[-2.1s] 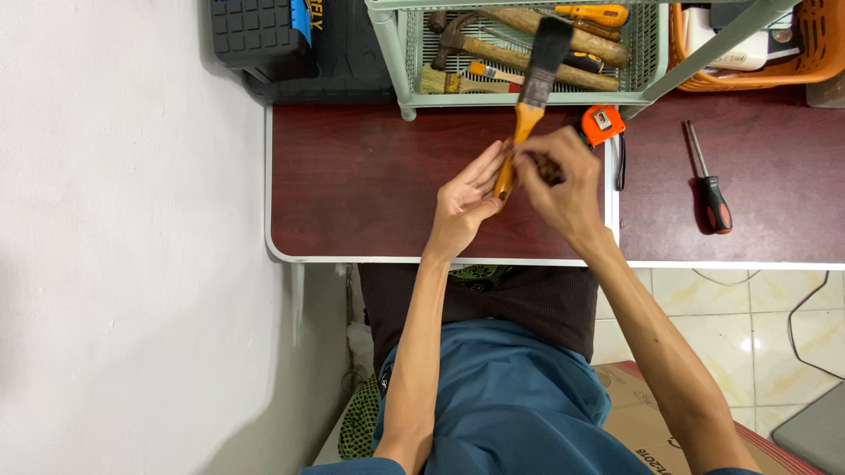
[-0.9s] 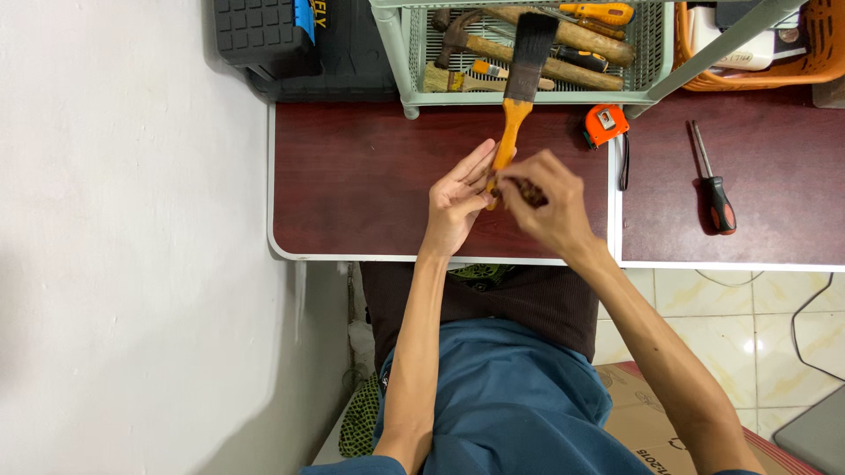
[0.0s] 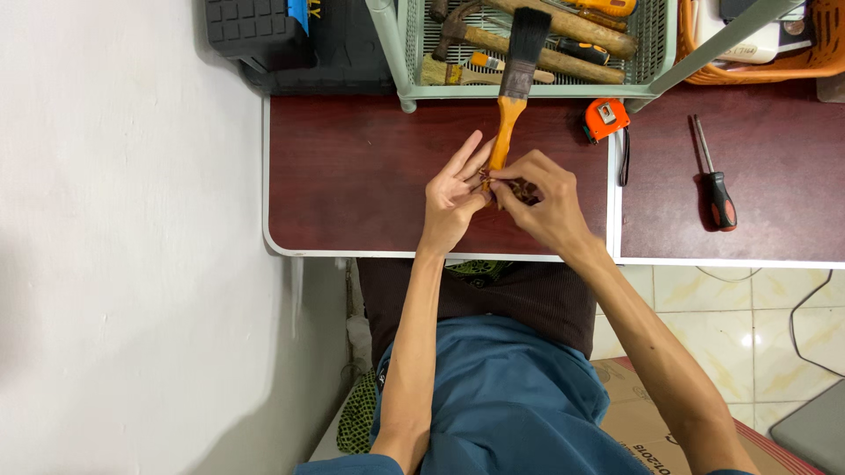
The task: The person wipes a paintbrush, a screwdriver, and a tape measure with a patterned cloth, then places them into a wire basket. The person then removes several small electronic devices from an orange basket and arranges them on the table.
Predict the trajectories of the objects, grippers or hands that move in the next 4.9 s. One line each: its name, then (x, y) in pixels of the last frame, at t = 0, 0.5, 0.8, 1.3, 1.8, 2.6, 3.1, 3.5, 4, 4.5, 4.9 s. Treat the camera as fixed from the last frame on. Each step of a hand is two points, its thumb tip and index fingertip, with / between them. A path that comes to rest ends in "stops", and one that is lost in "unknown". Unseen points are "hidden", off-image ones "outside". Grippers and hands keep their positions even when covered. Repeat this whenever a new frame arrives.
orange-handled paintbrush with black bristles: (511, 108) (513, 110) (505, 107) (489, 114) (485, 196) (494, 184) (489, 183) (494, 184) (484, 185) (493, 185) (489, 191)
small patterned cloth: (522, 190) (526, 191) (519, 183) (545, 176) (564, 163) (544, 177) (536, 187) (545, 180) (529, 184) stops
left hand: (485, 194)/(479, 131) (489, 193)/(482, 135) (490, 192)/(481, 136) (504, 185)/(479, 132) (511, 202)/(497, 190) (510, 185)/(512, 166) (508, 184)/(508, 165) (509, 186)/(509, 173) (500, 184)/(504, 163) (495, 191)/(512, 172) (481, 186)/(510, 169)
right hand: (499, 180)/(496, 167) (502, 183)/(501, 169) (506, 179)/(507, 165) (521, 179)/(525, 160) (542, 174)/(530, 156) (517, 160)/(523, 149) (506, 175)/(508, 162) (519, 164)/(518, 153) (503, 174)/(503, 160) stops

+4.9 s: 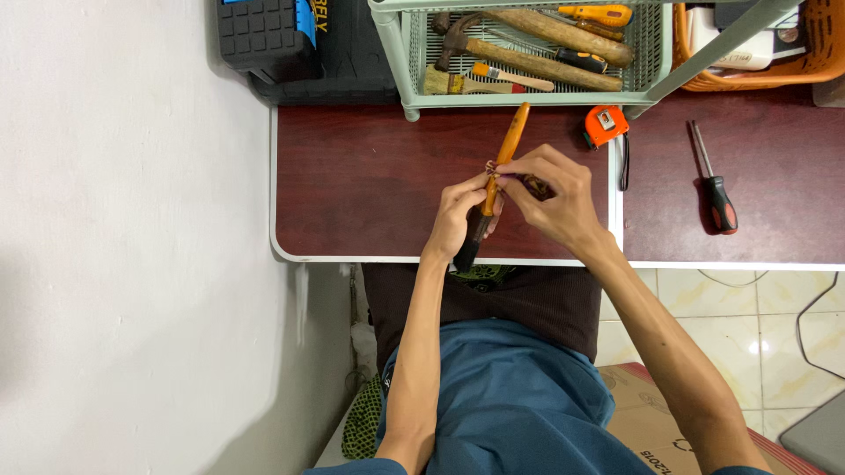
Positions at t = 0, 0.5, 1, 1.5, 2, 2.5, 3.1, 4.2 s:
orange-handled paintbrush with black bristles: (491, 193) (497, 193) (488, 185) (495, 193) (502, 191) (506, 178) (503, 169) (510, 188)
small patterned cloth: (533, 186) (556, 172) (523, 203) (539, 192) (547, 184) (562, 162) (531, 200) (571, 156)
left hand: (484, 188)/(512, 171) (500, 212)/(511, 168) (490, 217)/(497, 160) (497, 219)/(516, 175) (511, 215)/(519, 168) (500, 190)/(507, 157) (500, 197)/(498, 150) (496, 210)/(515, 166)
right hand: (503, 177)/(503, 163) (523, 162)/(520, 154) (493, 201)/(491, 188) (510, 181)/(511, 168) (518, 170)/(518, 158) (533, 152)/(534, 143) (505, 192)/(500, 182) (543, 140)/(549, 128)

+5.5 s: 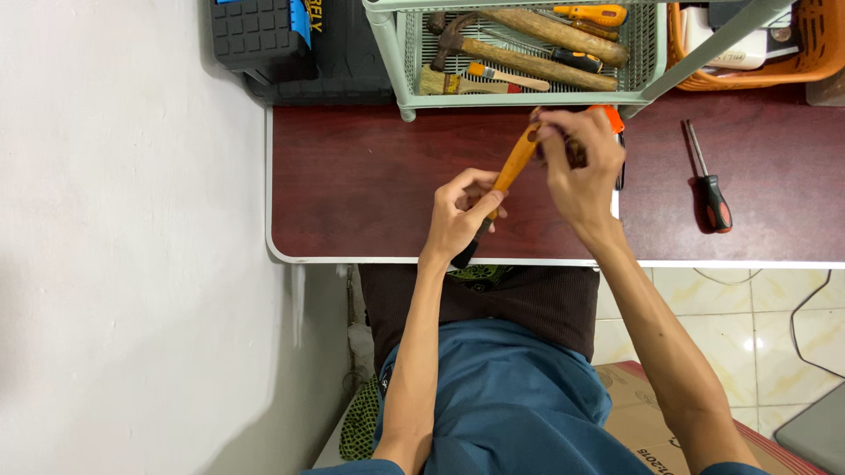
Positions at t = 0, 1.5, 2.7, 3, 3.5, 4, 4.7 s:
small patterned cloth: (570, 149) (527, 191) (578, 144) (541, 184) (530, 185) (546, 175) (554, 182)
left hand: (499, 193)/(504, 183) (472, 189)/(491, 162) (503, 206)/(508, 168) (495, 200)/(499, 163) (484, 182)/(489, 153) (496, 187)/(501, 156) (497, 183)/(508, 156)
right hand: (547, 130)/(544, 120) (497, 181)/(488, 171) (551, 126)/(550, 119) (510, 169)/(504, 157) (499, 177)/(490, 165) (515, 163)/(507, 151) (528, 170)/(522, 159)

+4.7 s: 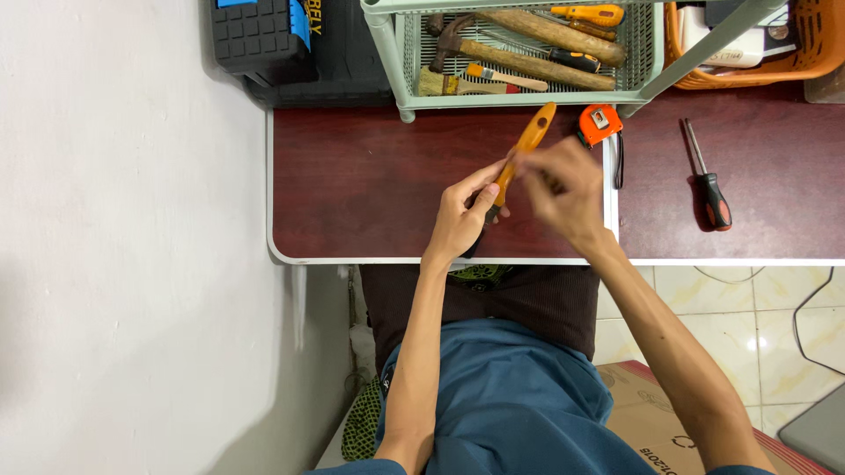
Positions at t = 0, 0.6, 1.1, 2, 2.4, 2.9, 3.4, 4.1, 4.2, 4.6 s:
small patterned cloth: (552, 183) (544, 184) (548, 169) (550, 177) (555, 168) (574, 144) (574, 147) (542, 178) (562, 159) (574, 153)
left hand: (496, 185)/(506, 159) (488, 204)/(498, 161) (498, 205)/(500, 165) (490, 182)/(490, 161) (494, 185)/(498, 160) (506, 195)/(509, 168) (509, 198)/(510, 169) (491, 188)/(502, 167) (488, 191)/(504, 173) (486, 197)/(504, 178)
right hand: (527, 172)/(520, 161) (515, 169)/(506, 158) (521, 156)/(517, 144) (519, 164)/(518, 151) (528, 157)/(523, 145) (545, 126)/(547, 116) (548, 126)/(550, 121) (518, 163)/(516, 152) (532, 138)/(535, 128) (548, 133)/(544, 120)

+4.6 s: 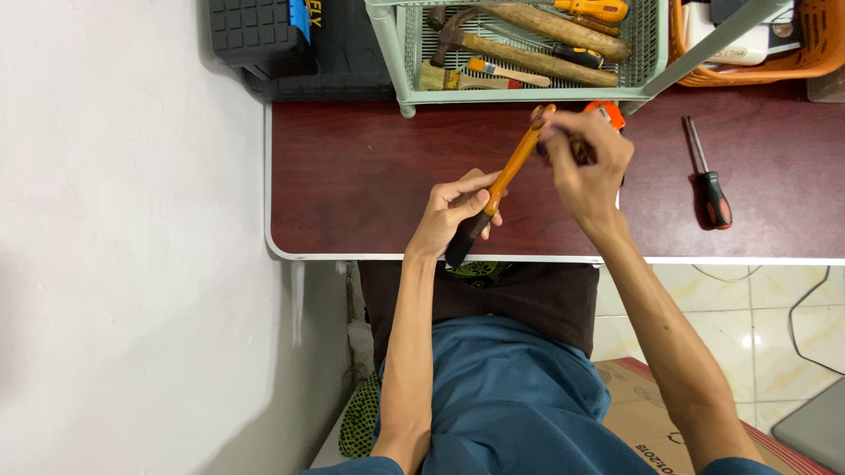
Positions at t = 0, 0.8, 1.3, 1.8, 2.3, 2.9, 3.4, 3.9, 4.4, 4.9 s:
orange-handled paintbrush with black bristles: (496, 191) (477, 170) (493, 175) (493, 173) (495, 179) (489, 182) (484, 173) (483, 174) (490, 175) (500, 189)
small patterned cloth: (578, 148) (518, 197) (543, 171) (544, 160) (554, 163) (537, 178) (525, 182) (518, 192) (538, 169) (571, 147)
left hand: (488, 191)/(506, 172) (468, 173)/(482, 150) (485, 199)/(495, 153) (489, 199)/(494, 150) (487, 200)/(497, 155) (481, 202)/(495, 158) (481, 195)/(490, 151) (480, 201)/(488, 154) (486, 201)/(486, 148) (493, 215)/(504, 160)
right hand: (552, 126)/(549, 113) (485, 192)/(480, 180) (511, 155)/(505, 145) (512, 150)/(508, 135) (525, 144)/(520, 135) (508, 166)/(502, 153) (495, 179)/(488, 165) (491, 185)/(484, 171) (508, 158)/(503, 147) (546, 127)/(544, 116)

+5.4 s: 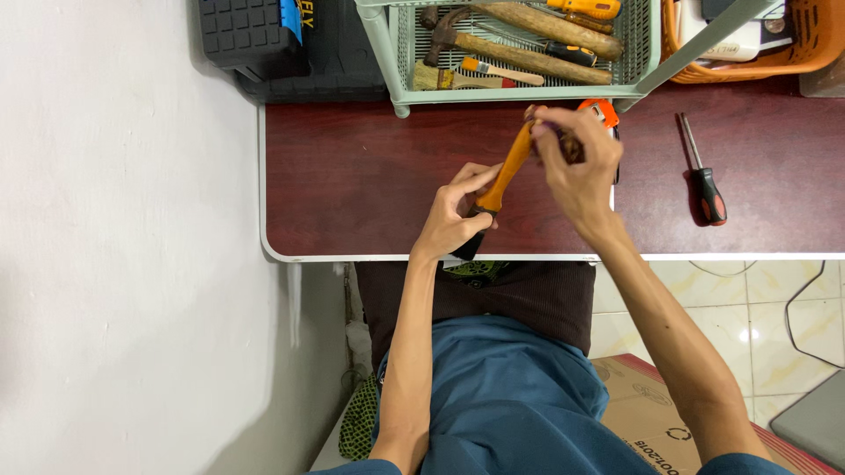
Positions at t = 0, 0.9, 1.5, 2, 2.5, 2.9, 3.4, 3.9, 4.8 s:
orange-handled paintbrush with black bristles: (495, 194) (502, 173) (530, 94) (552, 26) hidden hidden hidden hidden hidden
small patterned cloth: (569, 146) (539, 187) stops
black and red screwdriver: (701, 172) (701, 172) (701, 172) (701, 172) (701, 172) (701, 172) (701, 172) (692, 175) (501, 170)
left hand: (488, 218)/(504, 167) (491, 195)/(495, 162) (468, 90)/(468, 73) (466, 16)/(467, 16) (484, 11)/(486, 10) (529, 33)/(528, 33) (597, 123)/(617, 93) (628, 175)/(645, 153) (506, 189)/(503, 164)
right hand: (538, 125)/(539, 110) (547, 156)/(565, 114) (605, 102)/(621, 95) (615, 21)/(627, 15) (605, 14)/(607, 11) (596, 23)/(600, 29) (646, 96)/(646, 82) (691, 180)/(705, 166) (531, 197)/(549, 175)

